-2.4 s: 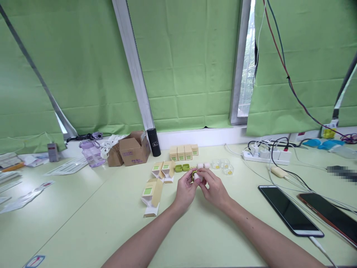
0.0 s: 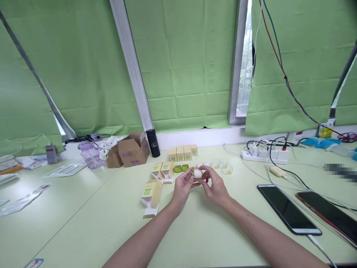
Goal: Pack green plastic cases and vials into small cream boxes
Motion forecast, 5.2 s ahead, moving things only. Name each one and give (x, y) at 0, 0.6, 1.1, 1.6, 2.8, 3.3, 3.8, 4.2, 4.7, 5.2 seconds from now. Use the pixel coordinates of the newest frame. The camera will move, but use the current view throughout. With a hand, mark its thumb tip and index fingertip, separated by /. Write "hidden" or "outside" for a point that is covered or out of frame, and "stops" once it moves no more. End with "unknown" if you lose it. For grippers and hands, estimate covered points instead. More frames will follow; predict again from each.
green plastic case lid: (193, 173) (193, 174) (196, 173) (197, 175) (187, 167) (186, 166) (185, 166) (185, 166) (187, 167) (190, 169)
small white vial: (197, 174) (198, 175) (200, 170) hidden (191, 169) (189, 169) (188, 170) (188, 170) (189, 171) (192, 173)
clear plastic case base: (226, 170) (226, 170) (226, 170) (226, 170) (209, 177) (201, 182) (204, 170) (204, 170) (201, 176) (197, 179)
left hand: (196, 175)/(195, 167) (199, 178)/(198, 168) (192, 172)/(191, 168) (190, 180)/(197, 171) (189, 169)/(185, 166) (187, 168)/(185, 167) (184, 167)/(185, 168) (184, 167)/(185, 168) (187, 168)/(187, 168) (190, 170)/(189, 169)
right hand: (202, 180)/(200, 169) (201, 180)/(199, 171) (201, 175)/(202, 167) (202, 172)/(201, 171) (216, 180)/(211, 179) (206, 187)/(202, 174) (208, 170)/(202, 169) (210, 169)/(202, 166) (202, 180)/(201, 169) (199, 182)/(199, 172)

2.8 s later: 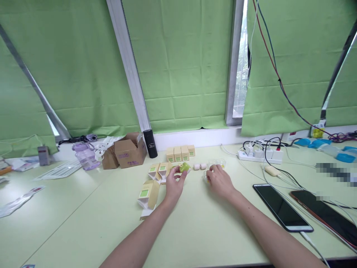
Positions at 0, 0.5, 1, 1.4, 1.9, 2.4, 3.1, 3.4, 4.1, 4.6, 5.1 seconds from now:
green plastic case lid: (184, 167) (183, 167) (182, 167) (182, 167) (184, 168) (187, 170) (188, 171) (189, 171) (189, 172) stops
clear plastic case base: (206, 177) (198, 182) (201, 170) (201, 171) (198, 177) (194, 180) stops
left hand: (187, 169)/(182, 167) (184, 168)/(182, 167) (181, 168)/(182, 169) (181, 168)/(182, 169) (184, 169)/(184, 169) (187, 171)/(186, 170) (188, 172)/(187, 171) (189, 173)/(187, 171) (191, 176)/(189, 171) stops
right hand: (212, 180)/(208, 179) (203, 187)/(200, 175) (205, 171)/(199, 169) (207, 169)/(199, 167) (199, 181)/(198, 170) (196, 183)/(196, 173) stops

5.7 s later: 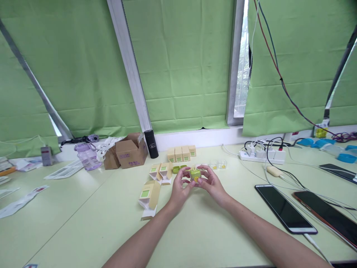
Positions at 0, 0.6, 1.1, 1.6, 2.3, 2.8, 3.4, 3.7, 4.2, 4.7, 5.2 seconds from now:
green plastic case lid: (195, 173) (195, 172) (200, 171) (197, 174) (191, 176) (192, 181) stops
clear plastic case base: (195, 179) (199, 173) (201, 176) (199, 177) (192, 180) (193, 187) stops
small cream box with green label: (149, 196) (149, 196) (149, 196) (149, 196) (149, 196) (149, 196) (149, 196) (149, 196) (149, 196) (156, 195) (172, 168)
left hand: (197, 180)/(191, 169) (195, 178)/(190, 169) (193, 178)/(192, 173) (196, 178)/(191, 170) (193, 181)/(191, 171) (193, 187)/(194, 177) (188, 186)/(190, 173) (179, 174)/(181, 169) (155, 187)/(150, 177) (150, 199)/(153, 182) (167, 177)/(170, 163)
right hand: (198, 179)/(198, 169) (202, 174)/(199, 166) (205, 172)/(202, 167) (202, 176)/(203, 166) (203, 180)/(204, 169) (205, 179)/(205, 171) (205, 179)/(206, 171) (205, 181)/(204, 172) (204, 180)/(203, 175) (204, 178)/(203, 174) (201, 173)/(200, 172)

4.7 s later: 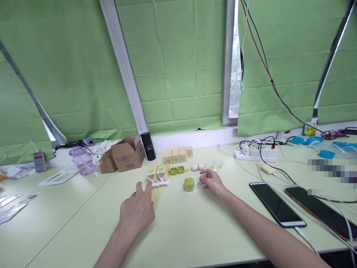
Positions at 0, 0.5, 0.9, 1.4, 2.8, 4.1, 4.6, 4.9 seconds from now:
small cream box with green label: (152, 197) (167, 169) (191, 166) (192, 170) (177, 169) (188, 172) stops
left hand: (147, 201)/(150, 185) (164, 179)/(167, 165) (188, 176)/(192, 169) (186, 181)/(186, 171) (180, 175)/(177, 166) (184, 178)/(179, 167) (187, 181)/(185, 170) (187, 179)/(185, 171)
right hand: (200, 178)/(200, 175) (197, 174)/(197, 173) (192, 178)/(190, 170) (194, 178)/(196, 167) (199, 182)/(197, 169) (197, 180)/(194, 169) (196, 182)/(193, 171) (195, 182)/(192, 171)

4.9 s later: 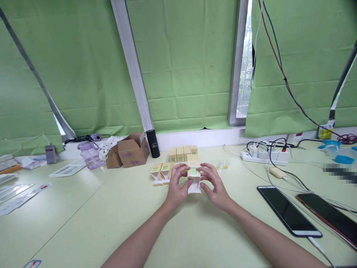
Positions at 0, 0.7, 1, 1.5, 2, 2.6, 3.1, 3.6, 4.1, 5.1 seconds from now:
left hand: (192, 178)/(190, 169) (192, 178)/(190, 171) (193, 179)/(192, 170) (199, 193)/(194, 166) (196, 185)/(192, 167) (192, 181)/(190, 169) (192, 180)/(189, 170) (192, 180)/(189, 170) (192, 181)/(189, 171) (194, 182)/(190, 171)

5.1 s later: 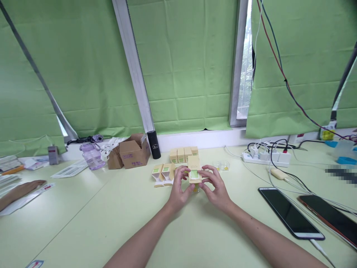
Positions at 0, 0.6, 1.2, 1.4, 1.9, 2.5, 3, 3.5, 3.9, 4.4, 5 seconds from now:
green plastic case lid: (196, 186) (196, 186) (196, 186) (196, 186) (196, 186) (196, 186) (194, 183) (204, 178) stops
clear plastic case base: (196, 191) (196, 191) (196, 191) (196, 191) (196, 191) (196, 191) (194, 189) (204, 184) stops
small cream box with green label: (194, 173) (194, 173) (194, 173) (194, 170) (194, 167) (186, 165) (181, 170) (193, 185) stops
left hand: (195, 183)/(190, 172) (195, 181)/(190, 172) (194, 180)/(191, 173) (194, 180)/(191, 172) (191, 179)/(188, 167) (186, 173)/(182, 167) (183, 175)/(178, 169) (189, 191)/(192, 178) (188, 179)/(185, 173) (187, 176)/(187, 170) (181, 183)/(186, 172)
right hand: (201, 183)/(198, 172) (202, 182)/(198, 173) (201, 180)/(197, 174) (200, 182)/(197, 172) (198, 188)/(197, 170) (199, 192)/(193, 177) (199, 189)/(194, 179) (209, 183)/(204, 174) stops

